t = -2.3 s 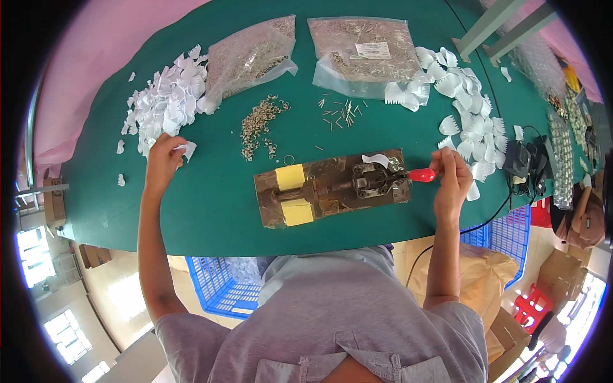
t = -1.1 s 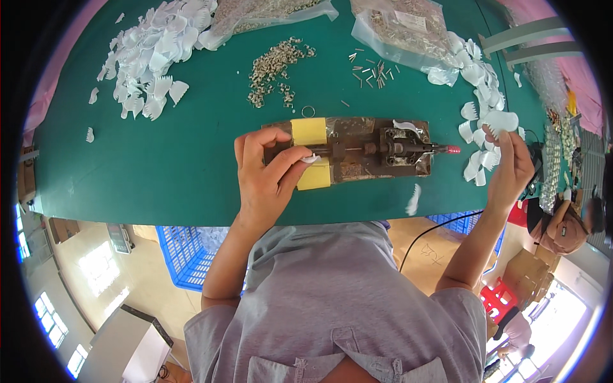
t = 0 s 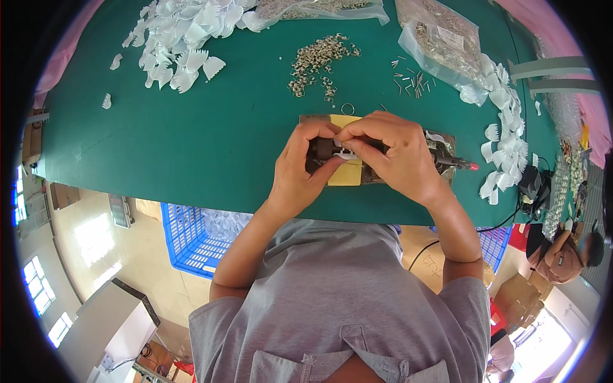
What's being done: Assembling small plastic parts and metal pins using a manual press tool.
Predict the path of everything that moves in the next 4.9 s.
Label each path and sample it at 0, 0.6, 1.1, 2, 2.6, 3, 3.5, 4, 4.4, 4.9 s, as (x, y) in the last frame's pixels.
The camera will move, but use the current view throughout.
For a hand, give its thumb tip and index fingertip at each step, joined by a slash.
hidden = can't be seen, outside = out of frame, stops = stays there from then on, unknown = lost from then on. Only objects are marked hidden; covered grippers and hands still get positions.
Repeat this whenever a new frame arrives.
small metal spring: hidden hidden (341, 90) (350, 139) (344, 150) stops
left hand: (341, 158)/(331, 133) (340, 160)/(334, 134) (342, 160)/(336, 136) (342, 162)/(337, 137) (340, 161)/(339, 139) (341, 162)/(339, 138) (340, 161)/(339, 138) (340, 161)/(343, 142) stops
right hand: (350, 143)/(345, 136) (367, 96)/(365, 91) (348, 94)/(354, 88) (358, 136)/(361, 131) (350, 148)/(356, 146) (351, 147)/(356, 145) (352, 154)/(354, 151) (369, 155)/(370, 146) (367, 163)/(362, 151) (382, 149)/(378, 136)

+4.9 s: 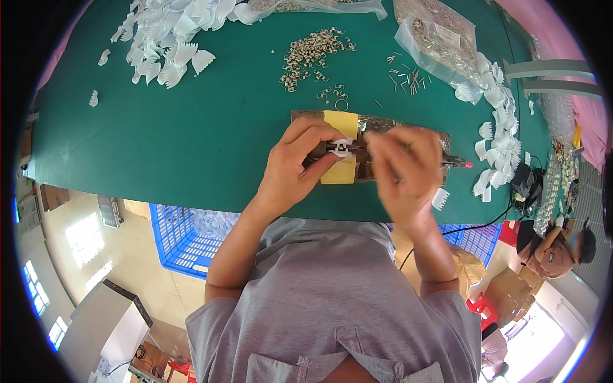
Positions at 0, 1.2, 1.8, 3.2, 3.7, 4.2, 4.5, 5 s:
right hand: (377, 146)/(374, 133) (372, 144)/(371, 133) (475, 171)/(478, 164) (355, 153)/(351, 146) (355, 155)/(344, 145) (353, 154)/(351, 149) (347, 151)/(333, 147) (346, 149)/(338, 147)

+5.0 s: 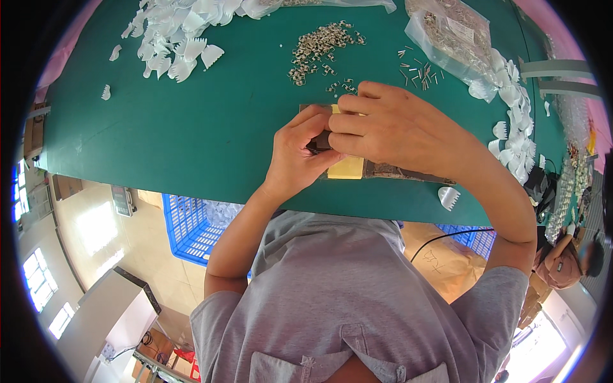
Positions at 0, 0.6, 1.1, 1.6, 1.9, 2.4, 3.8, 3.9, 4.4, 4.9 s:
white plastic hair claw half: hidden hidden (344, 135) (345, 136) (346, 136) (347, 137) (348, 137) (348, 136) (361, 91) (357, 138)
left hand: (346, 151)/(337, 130) (343, 149)/(336, 130) (353, 149)/(342, 134) (348, 152)/(337, 133) (350, 152)/(338, 132) (347, 152)/(339, 131) (347, 152)/(343, 134) (347, 152)/(343, 133) (346, 147)/(335, 99) (345, 151)/(336, 94)
right hand: (353, 144)/(345, 142) (353, 143)/(348, 143) (359, 138)/(352, 129) (359, 142)/(355, 137) (357, 145)/(352, 137) (357, 141)/(355, 133) (367, 139)/(362, 127) (365, 140)/(359, 129) (377, 99)/(377, 93) (387, 137)/(383, 122)

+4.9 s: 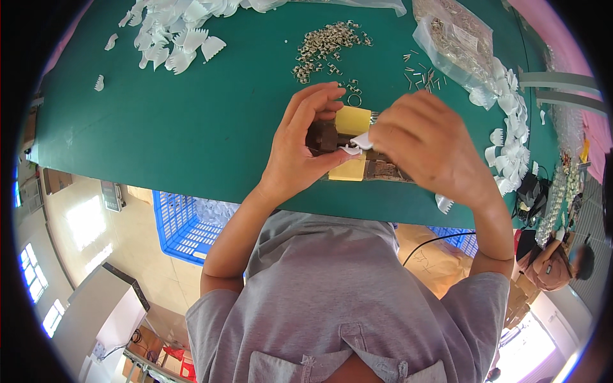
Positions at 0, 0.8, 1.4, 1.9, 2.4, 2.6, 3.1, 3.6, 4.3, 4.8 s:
white plastic hair claw half: (362, 141) (349, 138) (351, 139) (352, 138) (349, 138) (349, 139) (348, 140) (351, 141) (353, 138) (348, 136)
small metal spring: hidden hidden hidden (368, 72) (353, 137) (352, 143) (350, 145) (351, 146) (353, 144) (346, 141)
left hand: (345, 152)/(341, 94) (346, 152)/(336, 92) (349, 153)/(344, 109) (347, 153)/(344, 110) (348, 154)/(345, 135) (349, 154)/(346, 136) (348, 154)/(344, 136) (347, 156)/(346, 137) (348, 152)/(348, 137) (342, 149)/(343, 131)
right hand: (392, 141)/(390, 126) (364, 114)/(367, 111) (363, 72)/(370, 73) (371, 77)/(372, 73) (363, 138)/(365, 136) (360, 141)/(362, 140) (359, 142)/(362, 140) (361, 150)/(362, 147) (443, 146)/(445, 136) (373, 191)/(379, 167)

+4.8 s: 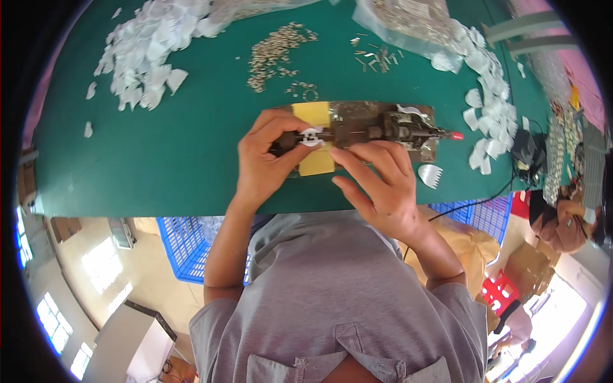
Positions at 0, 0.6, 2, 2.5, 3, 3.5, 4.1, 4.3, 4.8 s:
red-handled press lever: (456, 136) (456, 136) (456, 136) (456, 136) (456, 136) (456, 136) (456, 135) (456, 135) (479, 139)
thin metal pin: hidden hidden hidden hidden (379, 67) (325, 128) (326, 136) stops
right hand: (346, 179)/(342, 153) (327, 168)/(317, 141) (430, 150)/(431, 140) (456, 121)/(456, 109) (383, 66)/(388, 66) (335, 126)/(331, 116) (442, 89)/(441, 77) (459, 124)/(455, 116) (493, 128)/(481, 125)

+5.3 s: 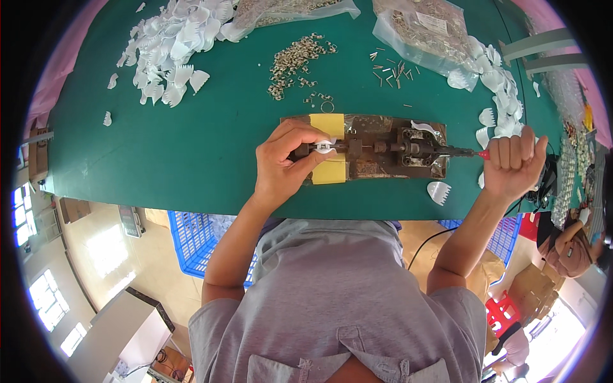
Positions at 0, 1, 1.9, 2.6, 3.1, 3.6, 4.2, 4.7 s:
white plastic hair claw half: (325, 150) (324, 152) hidden (327, 151) (323, 150) (329, 150) (172, 231) hidden
white plastic hair claw half: (325, 143) (324, 143) hidden (327, 143) (323, 143) (329, 142) (176, 226) hidden
white plastic hair claw half: (439, 192) (439, 192) (439, 192) (439, 192) (439, 192) (439, 192) (439, 189) (424, 216)
red-handled press lever: (488, 155) (462, 153) (462, 153) (490, 157) (485, 153) (476, 154) (465, 155) (465, 155)
left hand: (329, 152)/(325, 140) (330, 153)/(322, 140) (327, 150)/(322, 137) (328, 154)/(324, 141) (330, 151)/(323, 139) (333, 154)/(327, 140) (171, 224)/(165, 220) (194, 86)/(194, 70)
right hand: (538, 138)/(522, 160) (375, 131)/(374, 124) (348, 161)/(338, 151) (501, 140)/(490, 150) (530, 127)/(521, 155) (449, 120)/(460, 147) (445, 187)/(453, 176) (436, 209)/(437, 188)

